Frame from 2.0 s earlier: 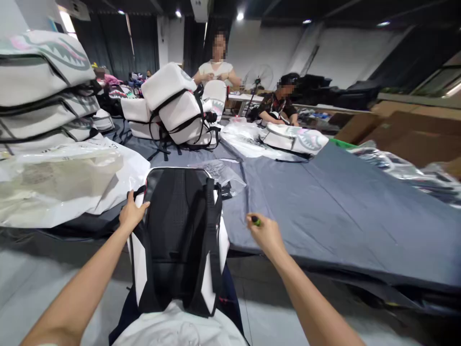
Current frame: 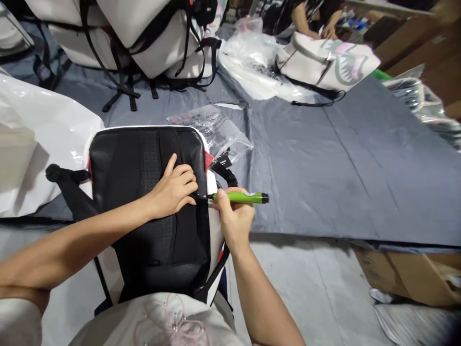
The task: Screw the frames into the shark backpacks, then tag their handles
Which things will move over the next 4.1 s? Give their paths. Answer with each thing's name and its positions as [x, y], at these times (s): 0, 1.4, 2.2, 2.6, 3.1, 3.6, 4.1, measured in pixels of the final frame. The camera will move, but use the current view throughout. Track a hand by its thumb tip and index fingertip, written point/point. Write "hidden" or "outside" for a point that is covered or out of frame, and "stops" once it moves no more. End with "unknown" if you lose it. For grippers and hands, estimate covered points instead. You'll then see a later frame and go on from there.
white shark backpack with black back panel: [153, 213] [150, 203] [154, 209] [155, 210] [157, 219] [112, 281] [191, 312]
green screwdriver: [238, 198] [224, 194] [224, 195] [224, 197] [228, 203] outside [228, 294]
left hand: [197, 199]/[193, 192] [195, 196]/[192, 192] [196, 196]/[192, 192] [196, 197]/[192, 192] [194, 197]/[190, 183] [208, 278]/[150, 214] [167, 217]/[174, 181]
right hand: [219, 189]/[222, 195] [206, 187]/[209, 193] [207, 188]/[210, 194] [207, 189]/[210, 195] [208, 197]/[211, 202] [249, 322]/outside [208, 266]/[195, 268]

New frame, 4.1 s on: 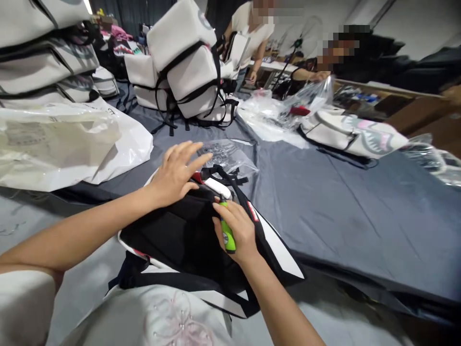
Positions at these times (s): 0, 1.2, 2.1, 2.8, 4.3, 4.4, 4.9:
white shark backpack with black back panel: [202, 240] [198, 226] [194, 219] [198, 219] [190, 218] stops
green screwdriver: [227, 231] [219, 201] [218, 198] [209, 196] [205, 196] stops
left hand: [196, 184]/[205, 162] [199, 193]/[214, 168] [201, 189]/[221, 172] [195, 187]/[212, 164] stops
right hand: [216, 220]/[210, 207] [208, 200]/[205, 193] [211, 198]/[205, 195] [201, 196]/[200, 191] [199, 196]/[196, 192] stops

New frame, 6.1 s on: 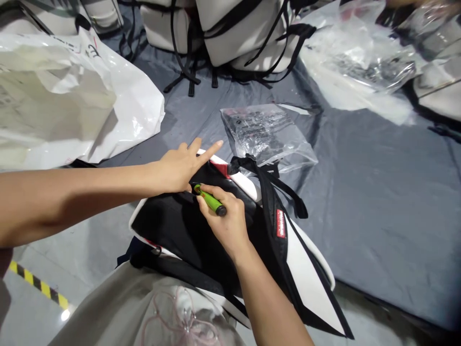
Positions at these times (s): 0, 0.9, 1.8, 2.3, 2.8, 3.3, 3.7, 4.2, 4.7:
white shark backpack with black back panel: [220, 245] [225, 239] [213, 235] [211, 236] [210, 233] [211, 233] [210, 233] [210, 232] [207, 229]
green screwdriver: [210, 201] [208, 199] [202, 196] [204, 196] [200, 193] [201, 192] [203, 193] [201, 193] [199, 192]
left hand: [188, 187]/[220, 142] [182, 174]/[219, 148] stops
right hand: [198, 197]/[195, 189] [195, 194]/[193, 185] [191, 190]/[187, 184] [193, 194]/[189, 184] [194, 192]/[187, 183] [193, 193]/[186, 183] [197, 193]/[189, 185] [199, 196]/[185, 190] [196, 195]/[183, 189]

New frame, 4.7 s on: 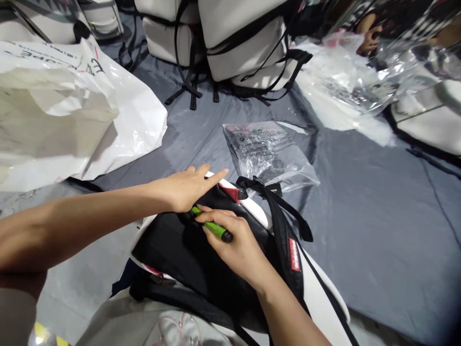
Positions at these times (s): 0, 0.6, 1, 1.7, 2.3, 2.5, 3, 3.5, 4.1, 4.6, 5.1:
white shark backpack with black back panel: [222, 269] [221, 269] [221, 270] [221, 270] [222, 270] [221, 270] [218, 258] [220, 257] [232, 302] [232, 302] [211, 271]
green screwdriver: [212, 226] [215, 229] [217, 229] [214, 229] [218, 228] [215, 228] [361, 213] [316, 190] outside [330, 312] [217, 231]
black and pink hang tag: hidden hidden hidden hidden hidden hidden hidden [292, 188] [295, 269] [267, 251] hidden
left hand: [191, 199]/[227, 172] [191, 198]/[227, 172] [190, 197]/[226, 172] [190, 197]/[227, 173] [188, 196]/[226, 172] [189, 195]/[226, 172] [190, 195]/[226, 172] [189, 195]/[224, 173] [283, 250]/[277, 224] [232, 255]/[228, 239] [181, 226]/[175, 194]
right hand: [209, 228]/[195, 223] [210, 227]/[196, 221] [211, 228]/[197, 223] [209, 226]/[197, 221] [209, 227]/[200, 219] [206, 225]/[198, 218] [339, 200]/[328, 189] [296, 190]/[298, 193] [344, 299]/[331, 285] [282, 260]/[281, 275] [226, 228]/[211, 228]

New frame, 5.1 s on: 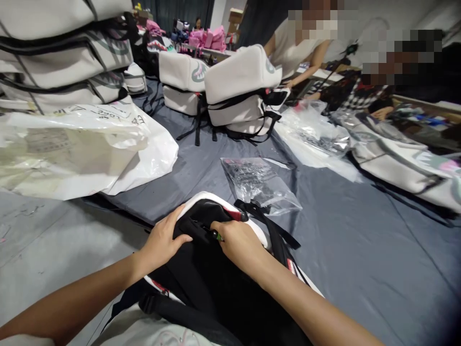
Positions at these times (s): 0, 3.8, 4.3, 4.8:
large white printed plastic bag: [83, 152] [83, 152] [118, 167] [190, 143]

